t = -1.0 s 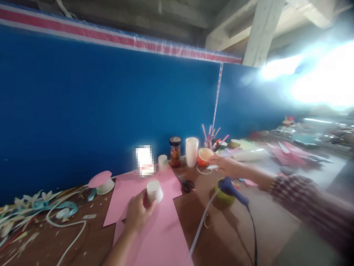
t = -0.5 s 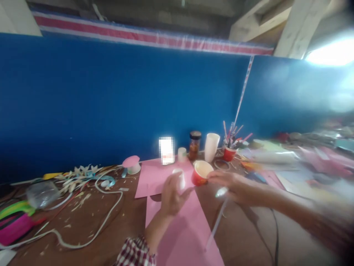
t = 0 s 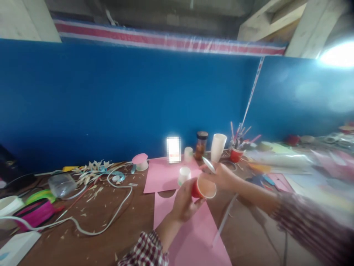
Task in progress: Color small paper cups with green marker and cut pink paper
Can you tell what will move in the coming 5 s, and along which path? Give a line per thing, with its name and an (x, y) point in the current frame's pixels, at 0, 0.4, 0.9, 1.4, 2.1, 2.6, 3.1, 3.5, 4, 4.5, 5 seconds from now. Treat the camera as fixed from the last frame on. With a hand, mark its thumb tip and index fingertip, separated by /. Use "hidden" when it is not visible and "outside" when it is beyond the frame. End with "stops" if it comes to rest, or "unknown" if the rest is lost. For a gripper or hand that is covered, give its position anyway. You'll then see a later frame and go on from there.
red paper cup: (204, 188) (203, 191) (198, 189) (198, 192) (202, 195) (204, 195) (203, 192) (194, 187) (160, 171) (183, 174) (185, 178)
small white paper cup with green mark: (184, 177) (184, 177) (184, 177) (181, 176) (201, 162) (212, 162) stops
white and green marker: (209, 165) (213, 154) (207, 154) (192, 162) (205, 152) (212, 155) (218, 151) (228, 165) (221, 167) (214, 169) (210, 172)
left hand: (203, 198)/(197, 178) (202, 201)/(197, 180) (199, 198)/(192, 177) (199, 201)/(192, 179) (199, 205)/(195, 183) (201, 205)/(198, 183) (201, 203)/(197, 180) (197, 196)/(190, 179) (160, 168)/(153, 159) (187, 174)/(179, 163) (191, 181)/(181, 167)
right hand: (202, 173)/(201, 170) (206, 160)/(205, 161) (202, 160)/(202, 155) (185, 172)/(185, 164) (201, 162)/(200, 153) (212, 161)/(211, 154) (213, 157)/(214, 151) (214, 163)/(216, 158) unknown

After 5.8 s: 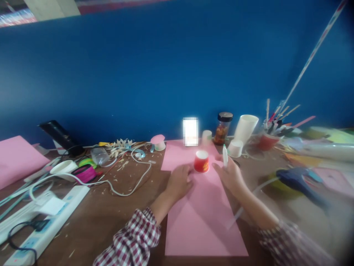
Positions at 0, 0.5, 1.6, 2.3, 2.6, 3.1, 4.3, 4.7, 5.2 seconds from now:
red paper cup: (201, 162) (201, 161) (194, 180) (196, 177) stops
white and green marker: (225, 156) (220, 154) (205, 169) (208, 171) (208, 171) (206, 170) (211, 170) stops
pink paper sheet with round hole: (201, 205) (200, 209) (194, 219) stops
left hand: (194, 178)/(193, 169) (193, 178)/(194, 172) (181, 178)/(185, 178) (177, 168)/(180, 168) (190, 181)/(189, 166) (180, 175)/(188, 163) (172, 164)/(175, 158) (177, 166)/(181, 162) (185, 171)/(192, 165)
right hand: (214, 163)/(216, 158) (213, 161)/(213, 153) (198, 182)/(198, 166) (199, 179)/(201, 164) (199, 179)/(201, 164) (200, 179)/(200, 165) (200, 177)/(205, 163) stops

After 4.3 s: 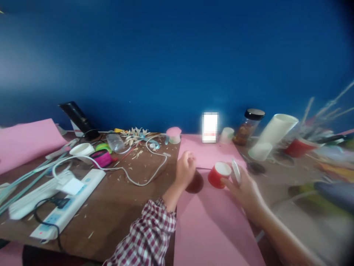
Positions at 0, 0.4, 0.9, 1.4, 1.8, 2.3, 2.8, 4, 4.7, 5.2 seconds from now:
white and green marker: (236, 171) (237, 171) (236, 171) (235, 171) (235, 171) (257, 174) (267, 190) (247, 181) (248, 187) (249, 196)
left hand: (191, 159)/(194, 153) (197, 162)/(201, 158) (206, 168)/(214, 163) (214, 179)/(216, 165) (222, 184)/(218, 166) (222, 186)/(217, 166) (221, 185)/(216, 166) (222, 183)/(217, 166) (224, 183)/(218, 166) (220, 184)/(216, 167)
right hand: (223, 177)/(228, 162) (223, 177)/(228, 163) (223, 177)/(227, 164) (223, 177)/(227, 165) (222, 177)/(226, 164) (257, 176)/(245, 165) (256, 210)/(257, 183) (245, 182)/(239, 177) (247, 188)/(241, 186) (244, 197)/(239, 194)

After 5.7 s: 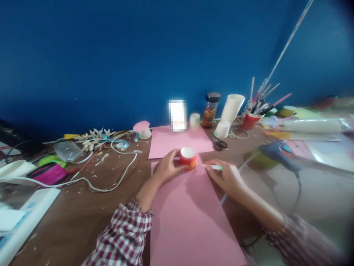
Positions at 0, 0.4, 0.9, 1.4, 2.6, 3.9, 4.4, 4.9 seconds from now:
white and green marker: (213, 167) (211, 173) (209, 174) (211, 169) (204, 173) (205, 174) (197, 148) (192, 128)
left hand: (190, 168)/(185, 152) (189, 168)/(185, 153) (189, 168)/(185, 153) (190, 168)/(185, 153) (190, 167)/(188, 146) (181, 154)/(189, 145) (189, 163)/(187, 145) (192, 166)/(186, 152)
right hand: (209, 168)/(206, 166) (206, 173)/(203, 171) (204, 174)/(201, 172) (209, 170)/(208, 170) (205, 174)/(202, 173) (202, 175)/(198, 171) unknown

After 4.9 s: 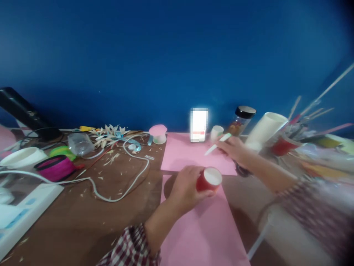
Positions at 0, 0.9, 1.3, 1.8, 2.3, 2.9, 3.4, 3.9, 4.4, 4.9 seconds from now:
white and green marker: (218, 144) (207, 149) (220, 148) (223, 147) (220, 149) (202, 153) (192, 158) (193, 157) (200, 156) (214, 156)
left hand: (214, 193)/(208, 172) (211, 189)/(207, 170) (210, 188)/(205, 170) (209, 188)/(205, 171) (211, 188)/(208, 170) stops
right hand: (215, 142)/(217, 147) (205, 148)/(208, 152) (217, 145)/(224, 149) (221, 147)/(226, 149) (217, 147)/(221, 151) (200, 156)/(203, 157) (192, 166)/(198, 166) (192, 166)/(197, 164) (197, 160)/(202, 161) (211, 159)/(215, 163)

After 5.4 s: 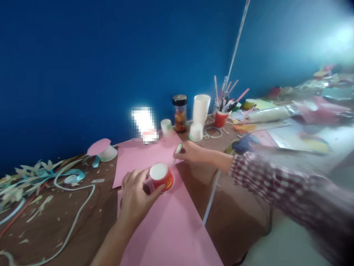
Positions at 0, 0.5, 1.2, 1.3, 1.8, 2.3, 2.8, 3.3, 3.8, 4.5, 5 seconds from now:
red paper cup: (161, 177) (161, 176) (132, 167) (131, 167) (133, 164) (141, 161) (159, 153) (174, 127) (180, 121) (184, 133) (184, 133)
white and green marker: (178, 151) (187, 152) (181, 147) (180, 146) (188, 145) (186, 146) (186, 149) (184, 144) (189, 149) (187, 149) (184, 157)
left hand: (165, 183)/(154, 170) (165, 183)/(155, 169) (138, 170)/(121, 160) (137, 170)/(121, 161) (136, 169)/(120, 157) (142, 169)/(134, 159) (161, 160)/(153, 149) (177, 132)/(169, 123) (183, 125)/(175, 119) (176, 142)/(175, 133) (163, 188)/(166, 180)
right hand: (175, 157)/(181, 159) (181, 157)/(186, 161) (183, 168)/(175, 150) (181, 167)/(176, 150) (187, 161)/(185, 154) (186, 161)/(184, 156) (187, 161)/(183, 153) (190, 150)/(187, 150) (187, 166)/(185, 173) (196, 152)/(191, 156) (194, 129)/(193, 125)

